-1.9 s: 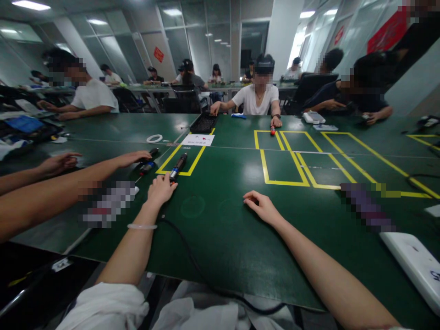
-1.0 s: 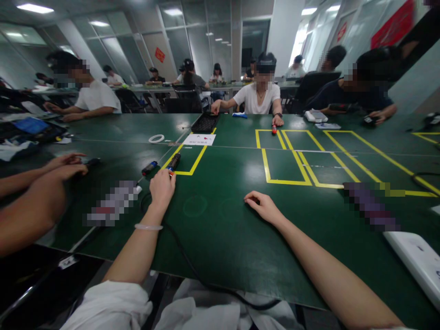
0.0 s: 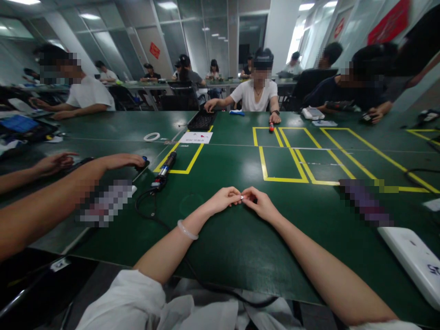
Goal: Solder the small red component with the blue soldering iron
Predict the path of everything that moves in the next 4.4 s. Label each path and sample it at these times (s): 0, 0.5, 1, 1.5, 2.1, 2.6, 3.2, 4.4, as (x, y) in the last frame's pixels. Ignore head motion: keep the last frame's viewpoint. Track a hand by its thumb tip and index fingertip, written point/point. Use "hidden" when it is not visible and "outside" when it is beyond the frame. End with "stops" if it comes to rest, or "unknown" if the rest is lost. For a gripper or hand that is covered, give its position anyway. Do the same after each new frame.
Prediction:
blue and black corded soldering iron: (164, 170) (164, 170) (164, 170) (164, 170) (165, 170) (178, 170) (231, 176) (242, 180)
left hand: (243, 198)/(241, 198) (243, 200)/(240, 196) (242, 201)/(240, 195) (236, 192)/(235, 188) (170, 183)/(161, 174) (185, 184)/(177, 176) (232, 197)/(230, 179) (245, 198)/(241, 183)

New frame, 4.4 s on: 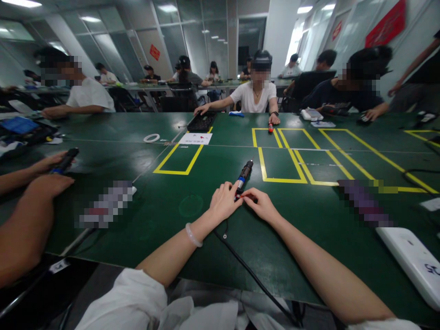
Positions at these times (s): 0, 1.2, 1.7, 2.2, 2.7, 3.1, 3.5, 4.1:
blue and black corded soldering iron: (241, 181) (167, 169) stops
left hand: (244, 198)/(241, 183) (169, 179)/(163, 171) (168, 178)/(163, 178) (216, 180)/(215, 180) (243, 200)/(244, 195) (242, 196)/(240, 200) (243, 202)/(240, 198) (242, 203)/(239, 197)

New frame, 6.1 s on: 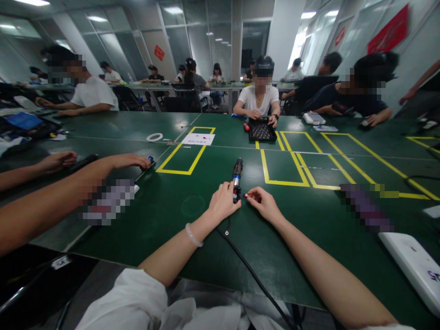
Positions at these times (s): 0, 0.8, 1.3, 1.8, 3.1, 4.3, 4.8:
blue and black corded soldering iron: (236, 180) (243, 182) (243, 182) (239, 179) (170, 170) stops
left hand: (239, 200)/(234, 185) (244, 205)/(241, 188) (247, 202)/(241, 186) (237, 196)/(235, 180) (169, 178)/(165, 179) (244, 208)/(242, 200) (243, 204)/(242, 201)
right hand: (248, 198)/(248, 196) (247, 202)/(243, 200) (251, 202)/(245, 194) (251, 201)/(247, 194) (249, 201)/(245, 196) (244, 207)/(244, 204) (245, 205)/(243, 201)

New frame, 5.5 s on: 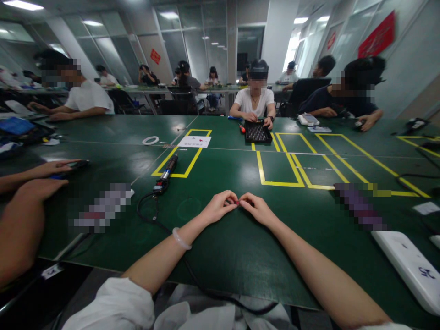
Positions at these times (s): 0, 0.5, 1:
left hand: (237, 206)/(237, 203) (238, 207)/(237, 203) (208, 184)/(206, 180)

